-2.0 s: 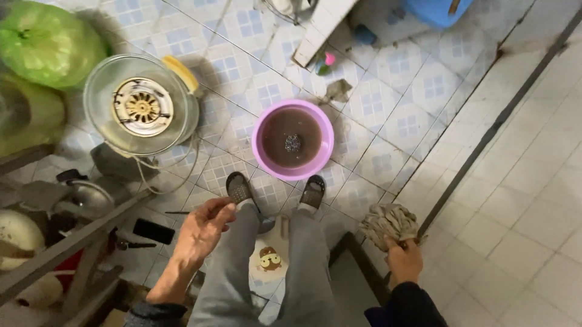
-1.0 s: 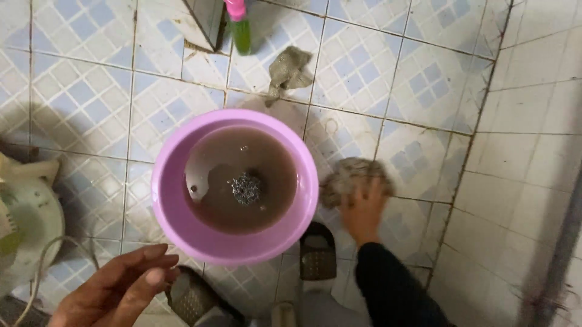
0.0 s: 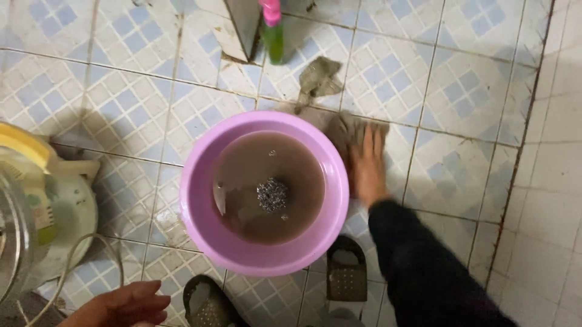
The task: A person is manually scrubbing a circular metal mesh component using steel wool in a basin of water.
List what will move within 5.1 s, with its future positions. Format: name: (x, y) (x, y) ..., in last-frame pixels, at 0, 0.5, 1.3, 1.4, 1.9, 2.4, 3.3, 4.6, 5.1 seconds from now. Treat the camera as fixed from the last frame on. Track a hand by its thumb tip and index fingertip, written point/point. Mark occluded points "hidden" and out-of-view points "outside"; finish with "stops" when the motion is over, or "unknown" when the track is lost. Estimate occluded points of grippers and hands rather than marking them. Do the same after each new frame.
crumpled grey-brown rag: (353, 134) (375, 199) (254, 276) (230, 267) (177, 270) (200, 248) (200, 216) (216, 280) (216, 280)
left hand: outside/(153, 289) outside/(151, 309) outside outside outside outside outside (161, 252)/(170, 231) (256, 213)/(248, 212)
right hand: (347, 157)/(362, 132) (375, 220)/(374, 209) (264, 290)/(241, 268) (237, 276)/(222, 254) (191, 292)/(171, 289) (207, 264)/(197, 254) (204, 240)/(189, 217) (272, 224)/(261, 186) (270, 195)/(289, 182)

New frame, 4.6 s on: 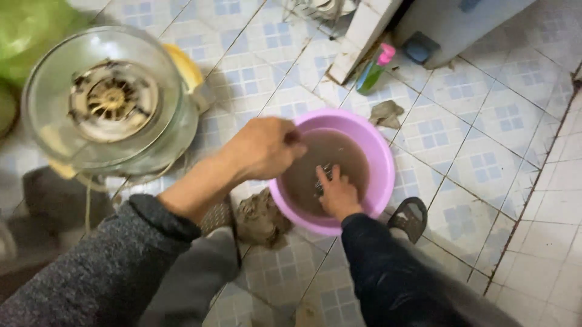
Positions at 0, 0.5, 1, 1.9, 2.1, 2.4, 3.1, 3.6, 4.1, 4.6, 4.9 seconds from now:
steel wool scrubber: (326, 176) (329, 180) (336, 178) (343, 177) (348, 168) (357, 145) (331, 154) (339, 146) (334, 150) (337, 141) (334, 145)
round perforated metal mesh cover: hidden hidden hidden (322, 173) (325, 162) (319, 149) (321, 155) (326, 157) (325, 154) stops
left hand: (303, 148)/(298, 145) (308, 186)/(300, 185) (311, 185)/(312, 187) (314, 173)/(304, 166) (315, 172)/(311, 165) (315, 165)/(310, 159) (319, 181)/(329, 154) (319, 178)/(332, 159) (320, 171)/(333, 153) (319, 170)/(331, 159) (317, 172)/(331, 152)
right hand: (319, 198)/(320, 168) (328, 175)/(340, 174) (336, 198)/(332, 169) (341, 181)/(356, 169) (344, 177)/(350, 160) (356, 156)/(354, 130) (329, 151)/(328, 143) (332, 137)/(332, 132) (329, 142)/(330, 142) (328, 145)/(328, 139) (329, 141)/(327, 141)

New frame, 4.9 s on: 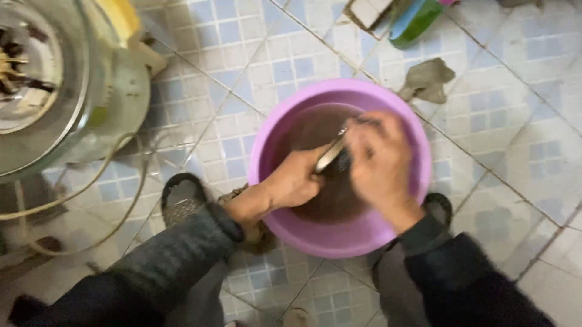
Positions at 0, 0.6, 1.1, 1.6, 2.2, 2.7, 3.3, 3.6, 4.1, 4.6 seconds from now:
steel wool scrubber: (350, 150) (360, 165) (357, 156) (339, 170) (373, 146) (344, 185) (381, 175) (352, 190) (364, 187) (369, 160)
round perforated metal mesh cover: (334, 153) (325, 146) (334, 160) (328, 161) (339, 156) (332, 175) (332, 182) (330, 184) (333, 182) (323, 163)
left hand: (321, 180)/(343, 152) (316, 173)/(324, 151) (320, 181)/(335, 171) (319, 181)/(331, 178) (319, 185)/(333, 171) (327, 186)/(332, 180) (311, 195)/(316, 187) (319, 190)/(319, 190) (313, 189)/(315, 190) (311, 179)/(319, 168)
right hand: (343, 143)/(340, 142) (353, 193)/(355, 162) (345, 162)/(350, 142) (335, 159)/(337, 154) (365, 134)/(367, 127) (342, 160)/(343, 157) (370, 170)/(359, 163) (340, 183)/(342, 177) (351, 183)/(352, 185) (355, 152)/(358, 144)

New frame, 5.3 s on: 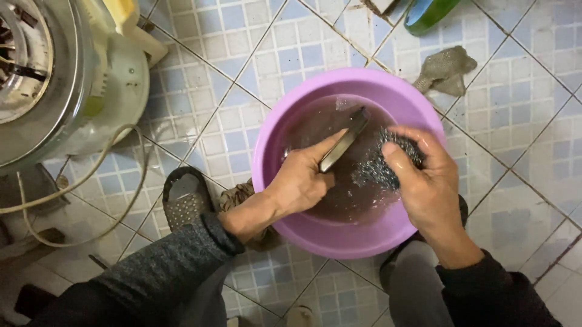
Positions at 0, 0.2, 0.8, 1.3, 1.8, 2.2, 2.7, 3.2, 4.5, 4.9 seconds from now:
steel wool scrubber: (393, 160) (359, 158) (360, 154) (353, 165) (384, 137) (352, 170) (353, 188) (337, 170) (345, 184) (372, 161)
round perforated metal mesh cover: (344, 143) (351, 141) (350, 137) (352, 141) (346, 146) (338, 147) (346, 158) (326, 170) (351, 156) (342, 165)
left hand: (327, 177)/(346, 134) (340, 180)/(362, 159) (338, 177)/(354, 170) (332, 179)/(356, 160) (331, 180)/(350, 145) (328, 179)/(340, 142) (326, 198)/(353, 154) (320, 194)/(336, 188) (324, 194)/(345, 169) (324, 189)/(345, 181)
right hand: (379, 148)/(386, 128) (346, 153)/(354, 137) (350, 138)/(354, 137) (352, 142)/(358, 148) (372, 122)/(381, 116) (345, 187)/(352, 161) (337, 194)/(352, 165) (341, 163)/(336, 155) (346, 180)/(356, 156) (361, 154)/(365, 146)

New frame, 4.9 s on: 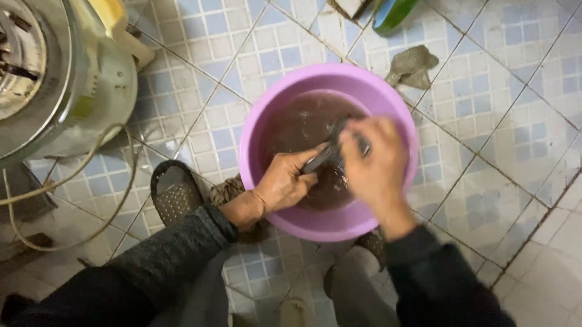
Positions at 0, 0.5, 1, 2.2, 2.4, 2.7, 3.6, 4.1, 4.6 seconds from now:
steel wool scrubber: (350, 145) (345, 149) (367, 139) (328, 155) (323, 159) (365, 132) (387, 159) (298, 171) (344, 143)
round perforated metal mesh cover: (326, 154) (324, 158) (319, 148) (309, 155) (304, 158) (318, 155) (302, 136) (323, 140) (300, 148)
left hand: (310, 179)/(329, 169) (312, 184)/(330, 168) (304, 180)/(315, 169) (311, 180)/(322, 139) (308, 185)/(326, 150) (299, 171)/(305, 127) (266, 115)/(282, 116) (294, 141)/(300, 141) (285, 140)/(287, 137)
right hand: (340, 139)/(343, 132) (343, 144)/(346, 138) (354, 139)/(364, 124) (325, 151)/(329, 132) (320, 152)/(317, 137) (361, 126)/(370, 105) (370, 163)/(397, 130) (295, 185)/(300, 142) (332, 166)/(350, 117)

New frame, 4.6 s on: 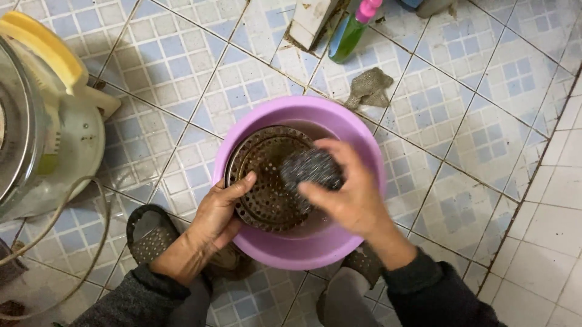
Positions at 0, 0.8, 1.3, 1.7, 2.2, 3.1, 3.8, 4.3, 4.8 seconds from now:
steel wool scrubber: (311, 172) (350, 153) (327, 179) stops
round perforated metal mesh cover: (272, 180) (267, 177) (268, 172) (269, 187) (262, 174) (288, 168) (285, 163) (279, 183) (274, 184)
small grey-green scouring cloth: (369, 88) (369, 88) (369, 88) (367, 85) (393, 86) (272, 163) (257, 164) (271, 128) (250, 148)
left hand: (255, 175)/(258, 171) (235, 168)/(245, 169) (232, 166)/(244, 164) (239, 191)/(245, 169) (218, 163)/(251, 159) (251, 150)/(272, 148) (239, 134)/(270, 145) (287, 177)/(281, 163) (278, 192)/(273, 168)
right hand: (302, 196)/(313, 147) (343, 158)/(357, 126) (335, 153)/(344, 135) (347, 98)/(364, 82) (388, 96)/(402, 81) (289, 178)/(286, 171) (261, 176)/(266, 160) (278, 138)/(275, 139) (267, 148)/(263, 148)

